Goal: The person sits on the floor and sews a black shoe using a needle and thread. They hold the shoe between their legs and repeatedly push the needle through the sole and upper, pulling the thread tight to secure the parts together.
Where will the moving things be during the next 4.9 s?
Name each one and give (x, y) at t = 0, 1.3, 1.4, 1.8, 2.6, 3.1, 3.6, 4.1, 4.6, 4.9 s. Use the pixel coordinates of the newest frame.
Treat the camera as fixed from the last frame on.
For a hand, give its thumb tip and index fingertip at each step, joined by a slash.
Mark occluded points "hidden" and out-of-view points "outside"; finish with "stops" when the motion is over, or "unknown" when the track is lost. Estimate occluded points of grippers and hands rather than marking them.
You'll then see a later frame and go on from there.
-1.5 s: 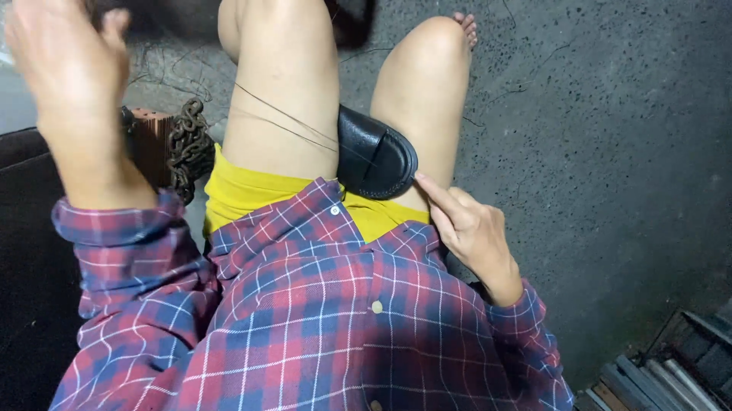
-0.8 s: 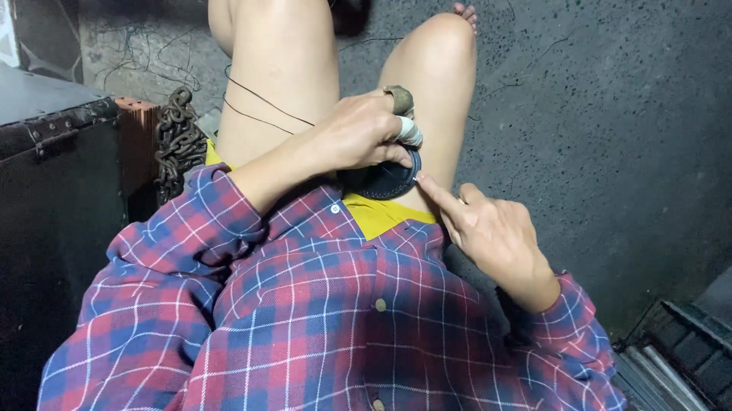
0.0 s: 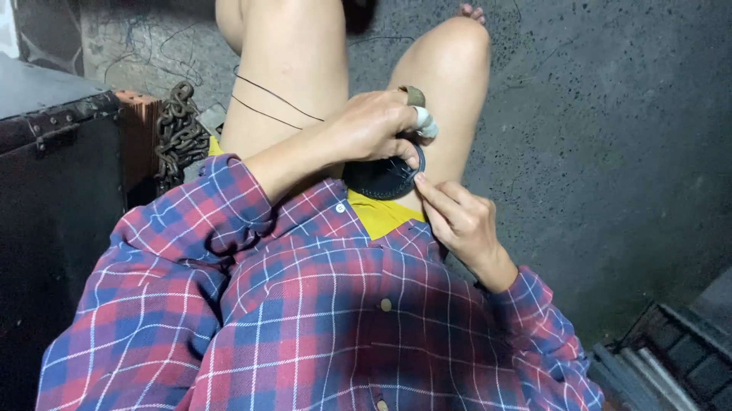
black slide sandal: (377, 174) (376, 136) (375, 137) (384, 143) (382, 147) (386, 148) (383, 148) (386, 166) (379, 165) (390, 181)
wooden-handled stitching awl: hidden (425, 187) (466, 207) (471, 219) (440, 229) (452, 217) (465, 206) (463, 190) (449, 182) (440, 198)
black thread: (280, 105) (271, 147) (268, 149) (277, 154) (283, 156) (443, 184) (440, 196) (467, 156) (464, 178) (463, 188)
left hand: (422, 170)/(403, 137) (405, 186)/(411, 155) (412, 178)/(408, 154) (390, 204)/(379, 202) (406, 205)/(403, 214) (386, 194)/(382, 202) (376, 182)/(399, 166) (431, 88)/(418, 100) (452, 54)/(432, 88) (419, 113)/(411, 131)
right hand: (425, 193)/(413, 182) (463, 215)/(441, 196) (494, 229)/(468, 204) (443, 213)/(446, 204) (424, 226)/(419, 210) (523, 206)/(520, 192) (448, 199)/(457, 173) (427, 189)/(432, 193) (421, 181)/(430, 180) (407, 196)/(427, 169)

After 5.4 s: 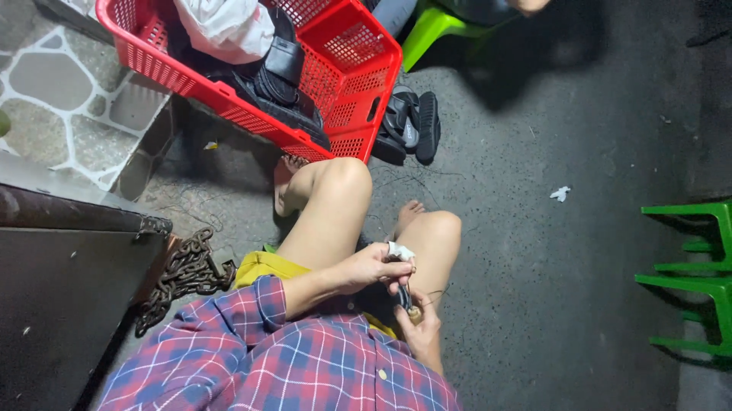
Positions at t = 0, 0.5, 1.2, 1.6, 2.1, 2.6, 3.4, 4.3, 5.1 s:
black slide sandal: (383, 295) (395, 280) (391, 277) (406, 266) (399, 263) stops
wooden-handled stitching awl: (414, 312) (418, 306) (480, 310) hidden hidden hidden hidden hidden (436, 332)
black thread: (430, 292) (434, 281) (433, 310) (366, 233) (344, 244) (337, 248) (334, 249) (345, 248) (341, 253)
left hand: (414, 266)/(409, 272) (395, 275)/(397, 277) (397, 316)/(401, 311) (362, 187)/(361, 185) (403, 313)/(412, 288) (395, 319)/(410, 287) (399, 318)/(415, 286) (394, 317)/(393, 316) (398, 306)/(391, 296)
right hand: (398, 308)/(406, 291) (399, 303)/(410, 290) (454, 308)/(460, 287) (473, 291)/(470, 270) (421, 333)/(412, 310) (421, 333)/(410, 313) (421, 323)/(410, 308) (410, 319)/(405, 309) (450, 355)/(434, 333)

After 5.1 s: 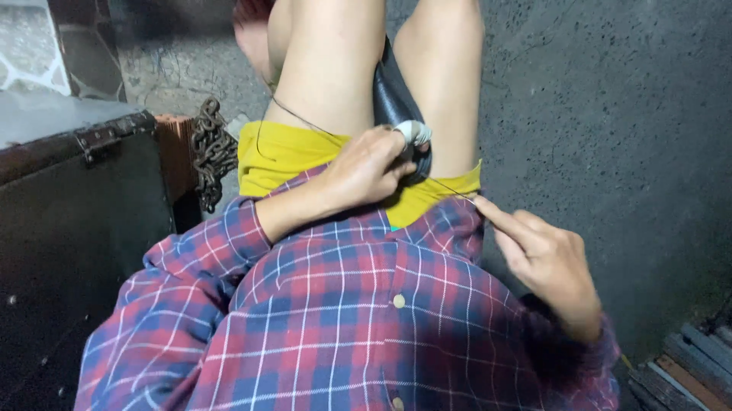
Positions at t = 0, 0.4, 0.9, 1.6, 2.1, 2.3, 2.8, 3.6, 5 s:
black slide sandal: (398, 112) (399, 119) (397, 121) (394, 122) (396, 135) (397, 150) (403, 128) (397, 106) (395, 94)
wooden-handled stitching awl: (470, 200) (469, 210) (428, 195) (723, 256) (454, 189) (454, 181) (458, 172) hidden hidden
black thread: (307, 121) (313, 124) (313, 119) (304, 119) (293, 114) (304, 106) (331, 77) (322, 100) (316, 93)
left hand: (413, 172)/(401, 159) (388, 190)/(389, 180) (401, 180)/(387, 180) (382, 163)/(397, 144) (399, 137)/(412, 122) (449, 57)/(444, 76) (489, 17)/(463, 56) (202, 42)/(201, 7) (418, 179)/(426, 136)
right hand: (491, 227)/(466, 203) (438, 209)/(443, 201) (430, 205)/(422, 191) outside/(726, 257) (421, 194)/(424, 196) (421, 186)/(422, 186) (425, 175)/(424, 178) (451, 189)/(434, 160) (456, 182)/(430, 165)

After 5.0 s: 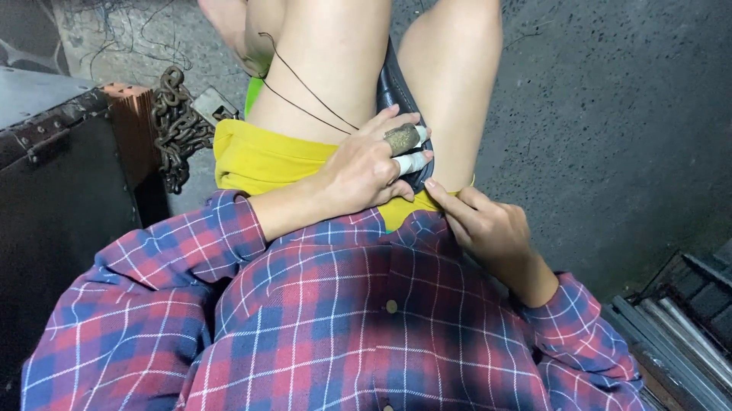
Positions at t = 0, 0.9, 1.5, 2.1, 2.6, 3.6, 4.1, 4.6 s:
black slide sandal: (400, 112) (401, 111) (401, 112) (402, 109) (399, 122) (408, 131) (401, 136) (402, 130)
wooden-handled stitching awl: hidden hidden hidden hidden hidden (456, 218) (464, 230) (428, 214)
black thread: (311, 98) (313, 100) (314, 99) (313, 92) (305, 119) (306, 117) (310, 136) (309, 133)
left hand: (416, 197)/(428, 156) (419, 193)/(408, 163) (417, 193)/(407, 163) (417, 195)/(425, 154) (401, 217)/(387, 208) (399, 161)/(416, 138) (396, 202)/(386, 196) (406, 197)/(382, 195)
right hand: (455, 206)/(430, 188) (449, 205)/(426, 186) (442, 204)/(426, 189) (431, 198)/(422, 186) (430, 203)/(423, 190) (476, 253)/(464, 219) (427, 220)/(437, 212) (428, 226)/(421, 215)

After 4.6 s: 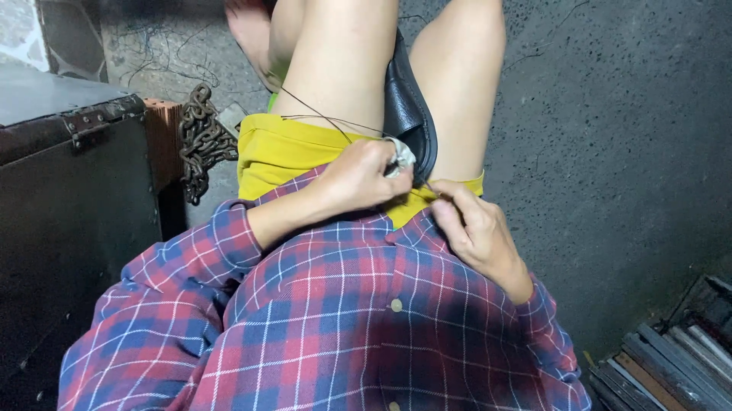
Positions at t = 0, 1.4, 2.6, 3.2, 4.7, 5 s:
black slide sandal: (408, 114) (405, 141) (407, 108) (404, 98) (406, 98) (404, 105)
wooden-handled stitching awl: (435, 192) (464, 171) hidden hidden hidden hidden
black thread: (323, 116) (430, 168) (328, 99) (326, 72) (316, 88) (309, 90)
left hand: (413, 178)/(390, 179) (429, 62)/(425, 69) (254, 14)/(229, 17) (418, 185)/(432, 131) (410, 191)/(414, 185) (403, 163)/(390, 165)
right hand: (435, 204)/(428, 194) (431, 175)/(434, 179) (461, 185)/(441, 159) (466, 185)/(432, 162) (438, 183)/(429, 172) (439, 183)/(430, 170)

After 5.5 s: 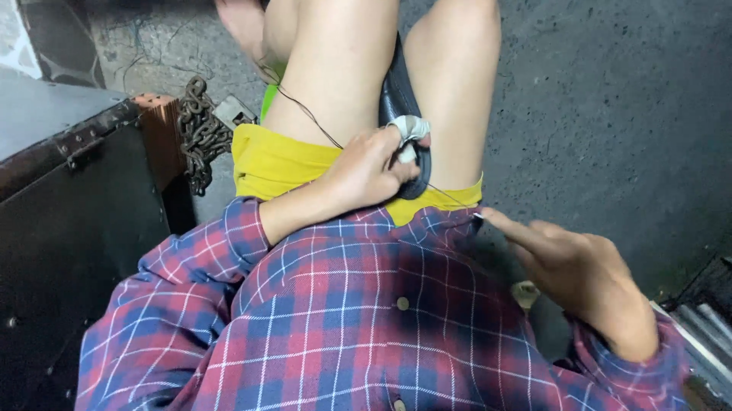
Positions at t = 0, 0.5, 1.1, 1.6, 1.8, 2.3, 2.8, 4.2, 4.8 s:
black slide sandal: (403, 114) (404, 122) (402, 125) (405, 125) (403, 125) (403, 159) (397, 151) (413, 109) (426, 132)
wooden-handled stitching awl: (477, 216) (476, 228) (417, 204) (536, 212) (455, 198) (459, 180) (447, 164) (450, 193) (540, 157)
black thread: (309, 114) (322, 125) (320, 126) (317, 125) (315, 121) (328, 90) (317, 79) hidden (478, 132)
left hand: (412, 170)/(423, 146) (409, 199)/(389, 200) (398, 190)/(386, 200) (396, 177)/(402, 167) (394, 187)/(390, 186) (479, 37)/(470, 54) (449, 26)/(453, 37) (253, 170)/(254, 144) (381, 132)/(384, 128)
right hand: (515, 251)/(491, 216) (437, 219)/(438, 213) (435, 213)/(423, 209) (512, 196)/(533, 167) (431, 197)/(437, 185) (424, 192)/(430, 194) (414, 170)/(429, 156) (423, 193)/(423, 170) (510, 145)/(515, 112)

